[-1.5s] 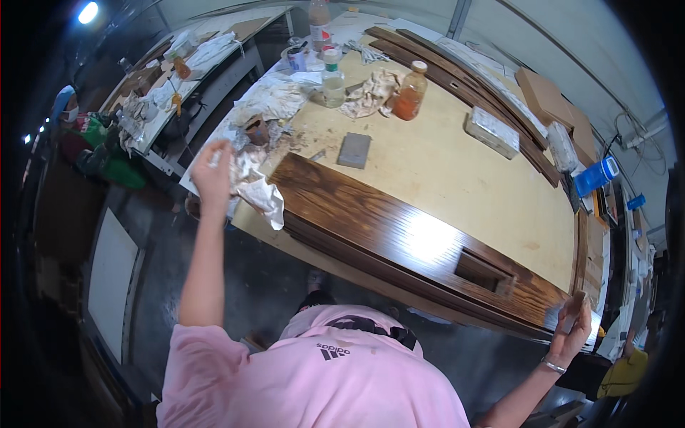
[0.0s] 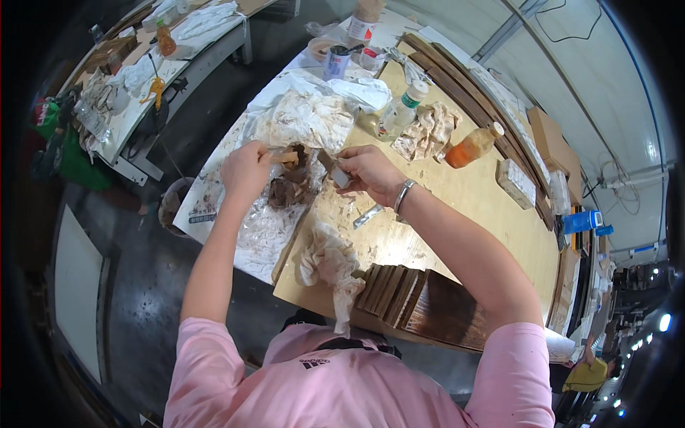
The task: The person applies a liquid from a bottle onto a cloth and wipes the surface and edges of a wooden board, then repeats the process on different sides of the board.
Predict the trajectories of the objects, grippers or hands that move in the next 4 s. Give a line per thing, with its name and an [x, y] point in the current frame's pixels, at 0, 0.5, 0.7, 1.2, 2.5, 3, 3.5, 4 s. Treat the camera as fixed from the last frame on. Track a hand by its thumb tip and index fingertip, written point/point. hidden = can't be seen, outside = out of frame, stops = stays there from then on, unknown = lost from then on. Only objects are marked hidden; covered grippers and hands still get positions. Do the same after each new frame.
stained white cloth: [332, 265] [332, 265] [332, 265] [332, 265] [340, 285] [307, 253] [338, 261] [326, 248]
small grey block smeared with brown filler: [334, 169] [316, 167] [320, 167] [324, 163] [439, 202] [476, 278] [451, 267] [513, 300]
wooden filler stick: [281, 157] [293, 160] [297, 160] [290, 155] [298, 159] [298, 159] [298, 159] hidden
left hand: [267, 155]/[262, 157] [285, 178]/[287, 180] [287, 177]/[289, 179] [284, 172]/[286, 175] [330, 287]/[344, 264] [294, 232]/[304, 209] [327, 239]/[337, 219] [306, 214]/[317, 171]
right hand: [338, 166]/[331, 166] [318, 156]/[311, 163] [320, 157]/[313, 161] [329, 154]/[320, 157] [452, 196]/[430, 194] [475, 288]/[481, 281] [445, 282]/[459, 278] [512, 307]/[516, 305]

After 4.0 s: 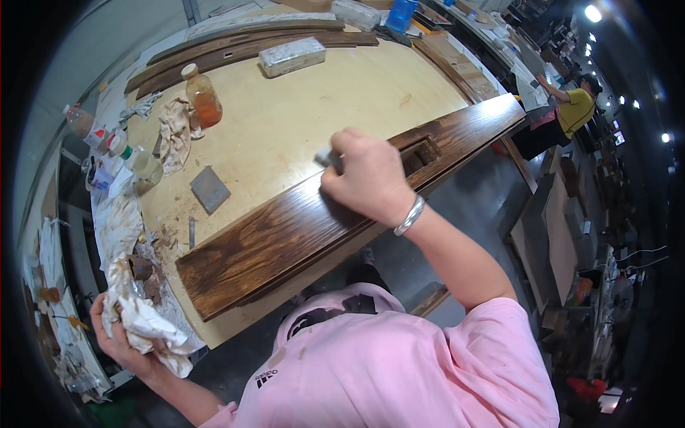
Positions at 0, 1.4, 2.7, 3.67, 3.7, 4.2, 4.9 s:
stained white cloth: [142, 319] [424, 88] [342, 159] [280, 199] [255, 210] [193, 223] [436, 136]
small grey block smeared with brown filler: [327, 159] [502, 92] [481, 106] stops
glossy wooden board with rectangular cutout: [405, 164] [405, 164] [385, 173] [380, 168] stops
left hand: [116, 319]/[103, 292] [398, 86]/[407, 64] [329, 148]/[322, 134] [282, 179]/[270, 185] [250, 190]/[241, 200] [184, 197]/[170, 212] [441, 117]/[426, 120]
right hand: [334, 166]/[340, 157] [506, 94]/[501, 94] [484, 98]/[477, 96] [486, 99]/[480, 94] [486, 99]/[480, 94] [483, 95]/[478, 96] [481, 95]/[474, 98]

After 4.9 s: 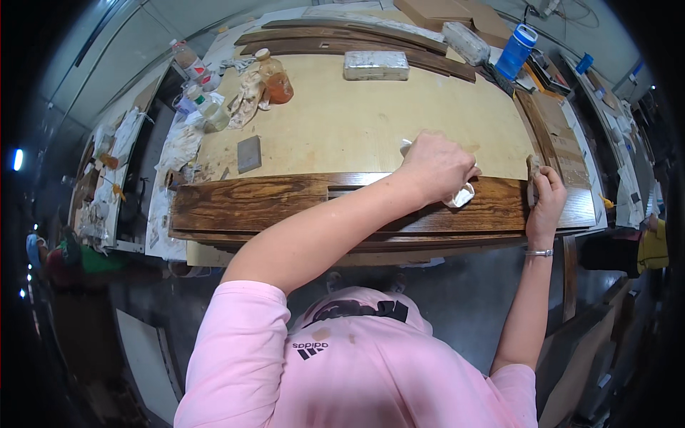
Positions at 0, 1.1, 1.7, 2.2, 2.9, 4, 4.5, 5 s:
stained white cloth: [458, 195] [191, 173] [195, 174] [226, 172] [325, 155] [493, 186] [252, 165] [232, 169]
small grey block smeared with brown filler: [533, 179] [539, 178] [540, 180] [529, 192] [506, 190] [543, 222] [557, 226] [565, 225]
glossy wooden board with rectangular cutout: [375, 199] [378, 197] [374, 198] [355, 213] [301, 219] [451, 196] [368, 198] [371, 203]
left hand: [471, 175]/[454, 172] [189, 168]/[187, 166] [199, 161]/[192, 167] [226, 160]/[215, 169] [322, 135]/[309, 151] [509, 174]/[495, 174] [244, 166]/[242, 163] [222, 165]/[219, 168]
right hand: [537, 170]/[529, 170] [545, 172]/[539, 167] [546, 173]/[541, 167] [536, 186]/[529, 174] [513, 201]/[512, 186] [541, 228]/[546, 220] [558, 221]/[555, 217] [568, 217]/[563, 211]

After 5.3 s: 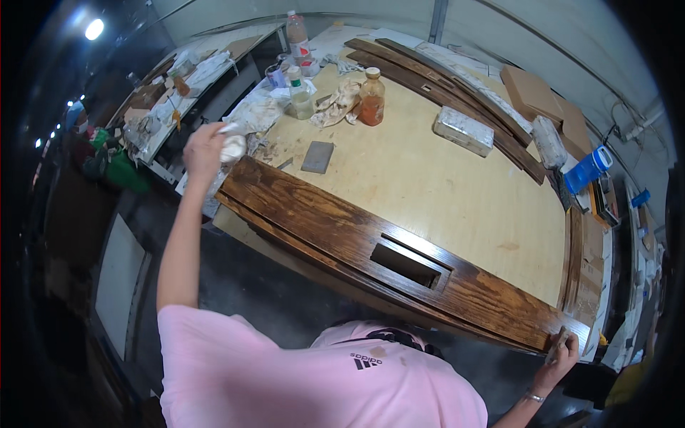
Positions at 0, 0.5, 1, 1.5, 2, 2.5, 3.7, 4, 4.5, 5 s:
stained white cloth: [231, 146] [245, 166] [315, 204] [324, 224] [349, 230] [301, 203] [289, 187] [290, 194] [273, 184] [293, 195]
small grey block smeared with brown filler: [557, 345] [530, 308] [526, 309] [525, 309] [525, 308] [501, 310] [570, 380] [549, 371] [467, 341] [260, 228]
glossy wooden board with rectangular cutout: [409, 264] [411, 264] [403, 259] [403, 254] [401, 255] [385, 263] [367, 246] [370, 253] [413, 273] [399, 273]
left hand: [223, 133]/[222, 128] [244, 166]/[239, 162] [310, 214]/[312, 207] [312, 241]/[320, 233] [342, 225]/[348, 204] [299, 198]/[299, 189] [290, 181]/[285, 178] [291, 188]/[289, 186] [273, 180]/[282, 171] [294, 183]/[300, 174]
right hand: [563, 341]/[563, 331] [534, 302]/[529, 294] [532, 304]/[527, 294] [529, 303]/[525, 293] [530, 303]/[526, 293] [498, 319]/[501, 312] [567, 379]/[573, 380] [546, 372]/[556, 371] [462, 345]/[475, 337] [270, 247]/[266, 232]

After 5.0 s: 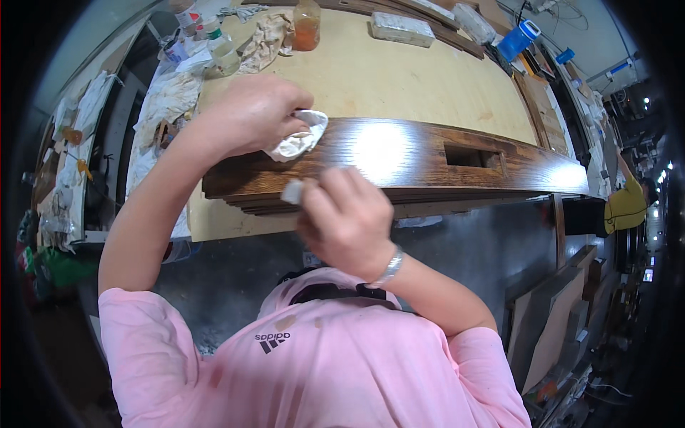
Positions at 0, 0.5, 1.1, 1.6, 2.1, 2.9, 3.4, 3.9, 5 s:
stained white cloth: [300, 137] [308, 134] [329, 184] [213, 193] [185, 158] [263, 187] [330, 181] [316, 167] [363, 161]
small grey block smeared with brown filler: [293, 193] [219, 202] [482, 184] [231, 125] hidden hidden hidden hidden hidden
left hand: [295, 121]/[295, 109] [303, 129]/[296, 114] [344, 160]/[353, 132] [214, 164]/[207, 130] [182, 142]/[178, 137] [278, 113]/[269, 118] [270, 113]/[262, 118] [271, 112]/[260, 119] [397, 128]/[382, 117]
right hand: [315, 209]/[310, 191] [242, 220]/[235, 207] [487, 199]/[502, 168] [290, 191]/[289, 144] [291, 249]/[282, 237] [281, 216]/[283, 208] [347, 208]/[343, 191] [341, 189]/[338, 167] [372, 180]/[381, 171]

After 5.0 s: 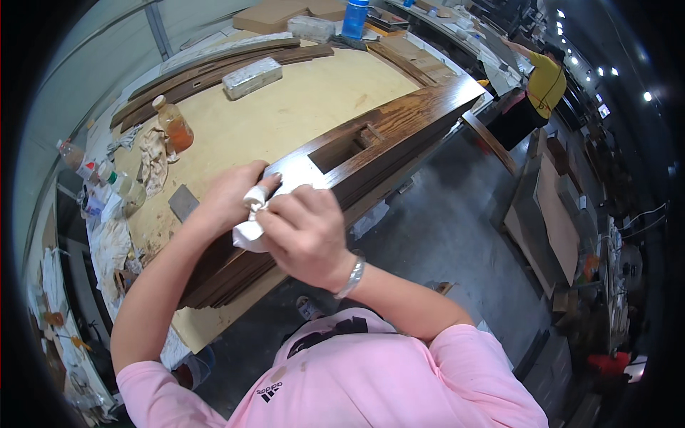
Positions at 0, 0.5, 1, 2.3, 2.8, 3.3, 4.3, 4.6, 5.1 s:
stained white cloth: [254, 219] [337, 165] [443, 119] [414, 111] [430, 98] [432, 100] [443, 80] [467, 83] [413, 81]
glossy wooden board with rectangular cutout: [345, 150] [341, 154] [336, 157] [305, 188] [325, 171] [323, 175] [306, 188] [298, 193] [310, 178]
left hand: [272, 175]/[261, 172] [274, 175]/[255, 183] [270, 178]/[251, 185] [246, 207]/[227, 211] [249, 204]/[232, 205] [252, 201]/[237, 200] [249, 203]/[231, 205] [243, 207]/[224, 212] [262, 180]/[241, 162]
right hand: [271, 228]/[270, 218] [346, 171]/[346, 162] [445, 109]/[452, 111] [421, 113]/[423, 107] [432, 116]/[432, 93] [434, 114]/[433, 95] [457, 92]/[456, 91] [471, 82]/[467, 83] [415, 76]/[404, 72]

